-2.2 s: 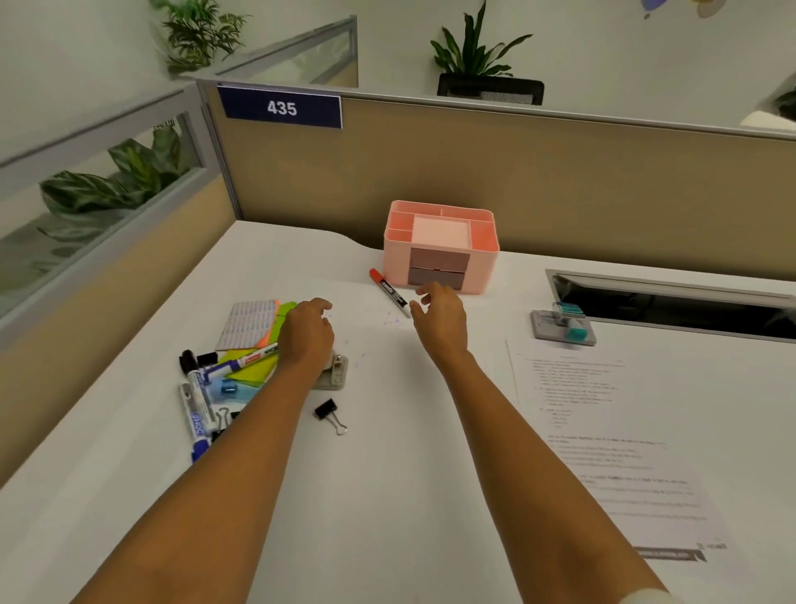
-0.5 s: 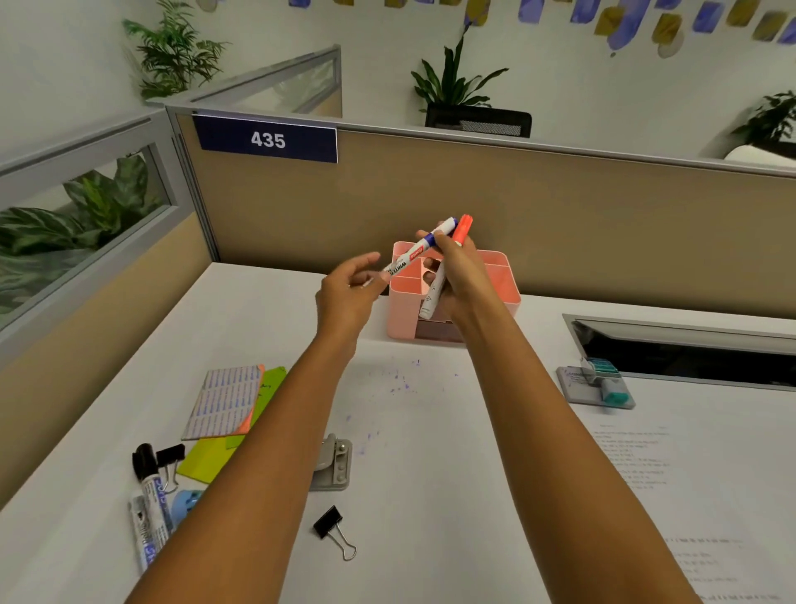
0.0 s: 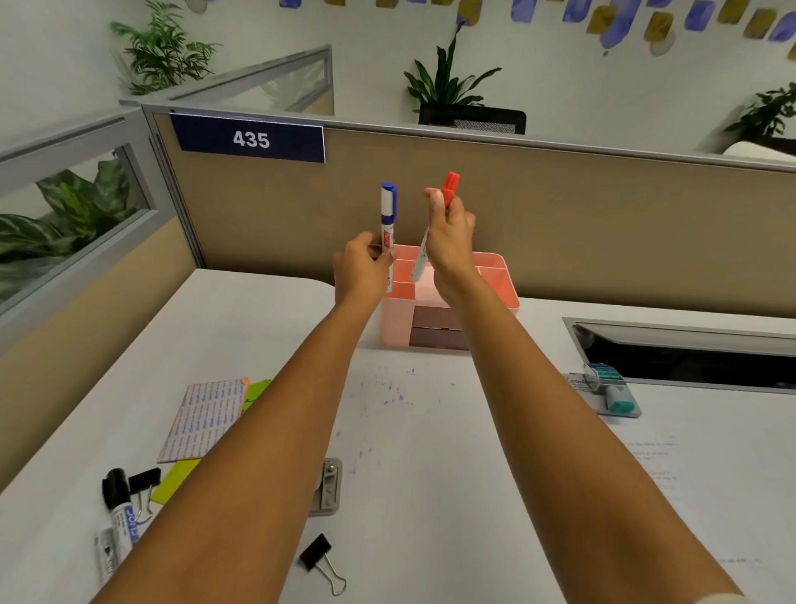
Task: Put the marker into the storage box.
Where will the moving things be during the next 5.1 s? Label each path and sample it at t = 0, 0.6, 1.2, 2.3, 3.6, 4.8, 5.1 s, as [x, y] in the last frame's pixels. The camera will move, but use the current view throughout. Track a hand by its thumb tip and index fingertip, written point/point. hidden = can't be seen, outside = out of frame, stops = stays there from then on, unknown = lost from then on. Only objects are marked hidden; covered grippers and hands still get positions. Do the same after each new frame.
red-capped marker: [434, 227] [417, 264] [412, 279] stops
white marker with blue-and-white cap: [388, 234] [398, 263] [415, 289] stops
blue-capped white marker: [107, 557] [107, 557] [107, 557] [140, 598] [350, 293] [405, 263] [405, 264]
blue-capped clear marker: hidden hidden hidden [235, 563] [396, 318] [411, 256] [413, 256]
left hand: [396, 245]/[384, 238] [400, 270]/[392, 254] [308, 346]/[312, 326] [117, 582]/[92, 572] [357, 302]/[346, 287] [395, 256]/[392, 244] [345, 279]/[351, 269]
right hand: [438, 191]/[425, 193] [410, 268]/[414, 249] [421, 320]/[421, 307] [232, 542]/[255, 510] [367, 270]/[360, 277] [425, 239]/[421, 227] [433, 245]/[431, 238]

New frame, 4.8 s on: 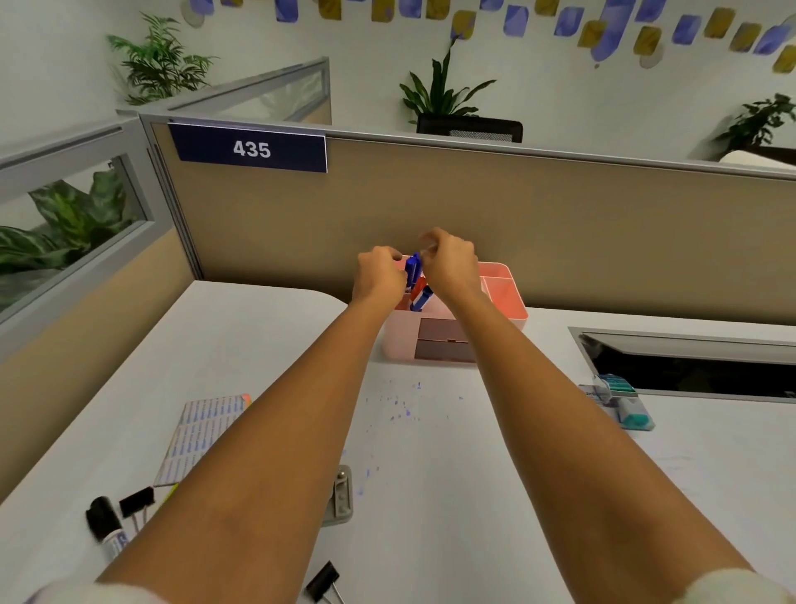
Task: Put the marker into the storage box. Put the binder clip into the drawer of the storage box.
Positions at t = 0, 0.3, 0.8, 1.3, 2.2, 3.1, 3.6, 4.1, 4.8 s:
black-capped white marker: [113, 538] [113, 538] [113, 538] [131, 569] [311, 314] [397, 259] [397, 283] [400, 301] [400, 301]
black-capped clear marker: outside outside outside outside [410, 313] [419, 223] [403, 262] [406, 270] [406, 270]
left hand: [400, 267]/[396, 254] [351, 291]/[356, 280] [189, 435]/[216, 412] [121, 547]/[92, 526] [316, 314]/[293, 280] [407, 257]/[385, 220] [410, 287]/[390, 265] [357, 315]/[363, 304] [279, 548]/[287, 498]
right hand: [431, 249]/[426, 237] [440, 254]/[438, 247] [353, 412]/[354, 400] outside [411, 306]/[436, 244] [422, 208]/[439, 169] [409, 235]/[413, 224] [423, 256]/[424, 254] [330, 549]/[337, 503]

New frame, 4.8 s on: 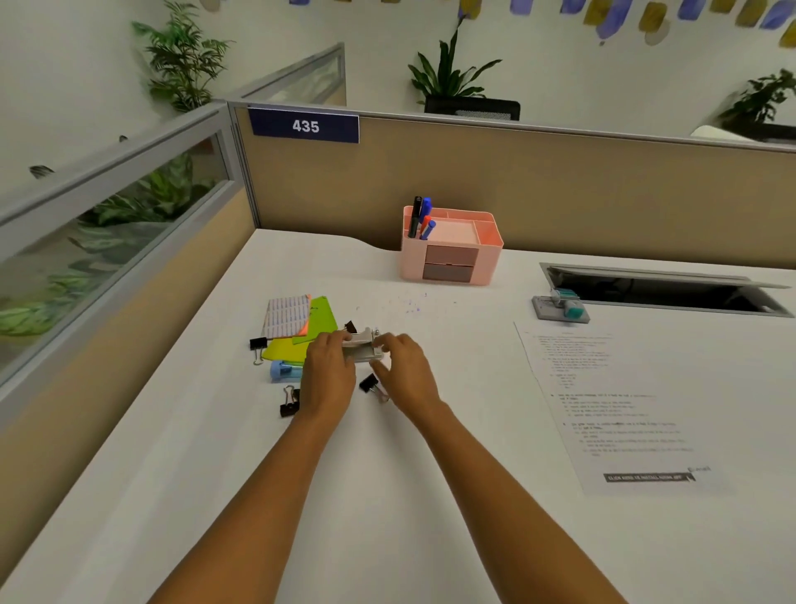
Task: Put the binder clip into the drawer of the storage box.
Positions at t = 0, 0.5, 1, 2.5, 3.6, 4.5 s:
black binder clip: [371, 385] [370, 390] [384, 376] hidden hidden hidden
black binder clip: hidden hidden [345, 380] [314, 351] [330, 343] [367, 312]
black binder clip: hidden hidden hidden [334, 380] [339, 402] [374, 309]
left hand: [345, 357]/[347, 334] [338, 385]/[340, 365] [345, 381]/[341, 368] [318, 332]/[324, 332] [333, 326]/[338, 328] [368, 300]/[380, 297]
right hand: [374, 359]/[376, 340] [371, 396]/[365, 378] [379, 378]/[380, 369] [347, 385]/[351, 378] [333, 397]/[347, 377] [362, 305]/[374, 294]

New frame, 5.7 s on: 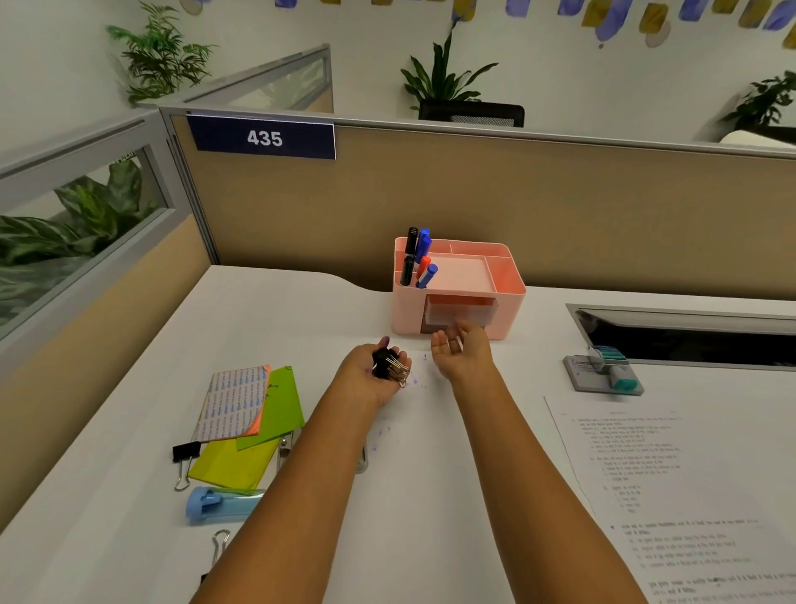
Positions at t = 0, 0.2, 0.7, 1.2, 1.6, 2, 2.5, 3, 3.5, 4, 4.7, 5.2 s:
black binder clip: [388, 365] [391, 362] [426, 351] [442, 357] [473, 293] [465, 315] [448, 315] hidden hidden hidden hidden hidden
left hand: [389, 343]/[397, 342] [389, 340]/[399, 337] [422, 323]/[435, 323] [423, 303]/[428, 295] [412, 350]/[401, 333] [419, 375]/[404, 351] [420, 377]/[405, 350] [419, 378]/[404, 350] [416, 376]/[405, 350] [331, 378]/[331, 353] [188, 451]/[175, 433] [182, 463]/[174, 437]
right hand: [453, 319]/[451, 324] [456, 337]/[451, 339] [434, 331]/[417, 323] [432, 347]/[412, 338] [469, 285]/[458, 278] [459, 298]/[468, 287] [451, 290]/[467, 270] [447, 306]/[453, 277] [445, 308]/[453, 279] [362, 380]/[360, 365] [326, 412]/[319, 400] [337, 382]/[327, 372]

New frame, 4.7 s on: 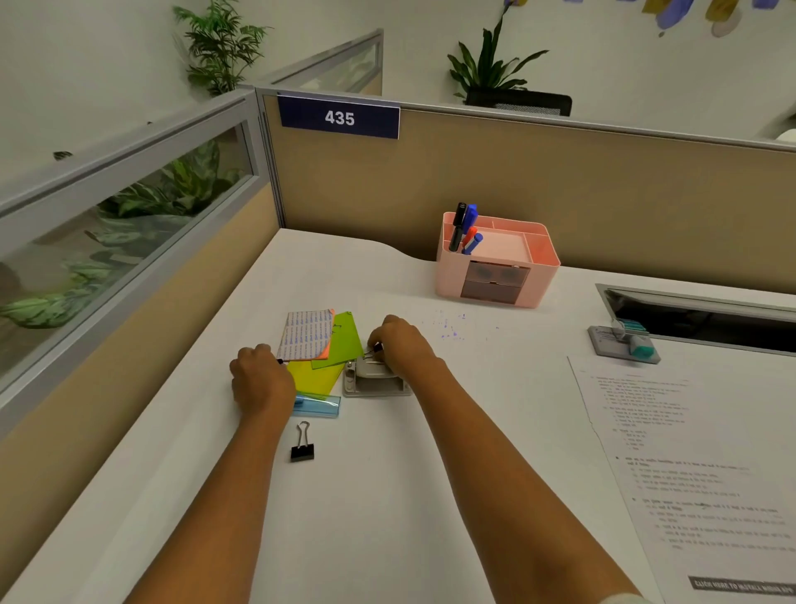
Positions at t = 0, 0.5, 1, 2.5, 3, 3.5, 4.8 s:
black binder clip: [302, 448] [302, 448] [304, 444] [465, 341] [489, 323] [486, 314] [515, 293]
black binder clip: [269, 366] [267, 364] [270, 353] [447, 345] hidden hidden hidden
left hand: [276, 364]/[264, 352] [272, 372]/[264, 353] [269, 357]/[273, 338] [462, 327]/[457, 304] [481, 283]/[477, 263] [494, 269]/[494, 246] [483, 278]/[490, 247]
right hand: [381, 349]/[374, 340] [394, 322]/[385, 314] [279, 440]/[324, 409] [470, 323]/[449, 321] [484, 305]/[484, 312] [489, 299]/[478, 291] [517, 274]/[515, 272]

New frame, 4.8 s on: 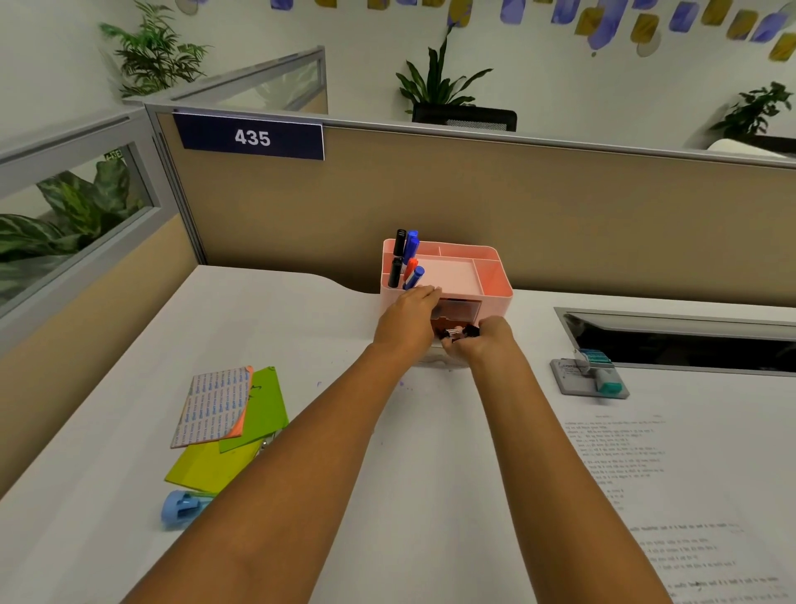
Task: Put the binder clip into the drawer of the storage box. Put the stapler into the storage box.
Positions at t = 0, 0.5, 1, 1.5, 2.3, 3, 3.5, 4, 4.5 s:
lower translucent drawer: [448, 347] [448, 347] [449, 347] [447, 328] stops
gray metal hole punch (stapler): [281, 479] [281, 479] [281, 479] [281, 479] [281, 479] [281, 479] [302, 483] [299, 463] [328, 435]
left hand: [428, 317]/[434, 280] [429, 319]/[435, 281] [431, 321]/[435, 280] [430, 320]/[435, 278] [427, 318]/[432, 275] [334, 397]/[343, 369] [268, 439]/[257, 442] [276, 437]/[265, 428] [292, 401]/[286, 387]
right hand: [467, 311]/[465, 307] [453, 303]/[458, 294] [447, 338]/[457, 285] [450, 324]/[462, 292] [455, 302]/[464, 279] [373, 407]/[384, 384] [341, 444]/[351, 484] [322, 424]/[343, 439] [344, 410]/[374, 401]

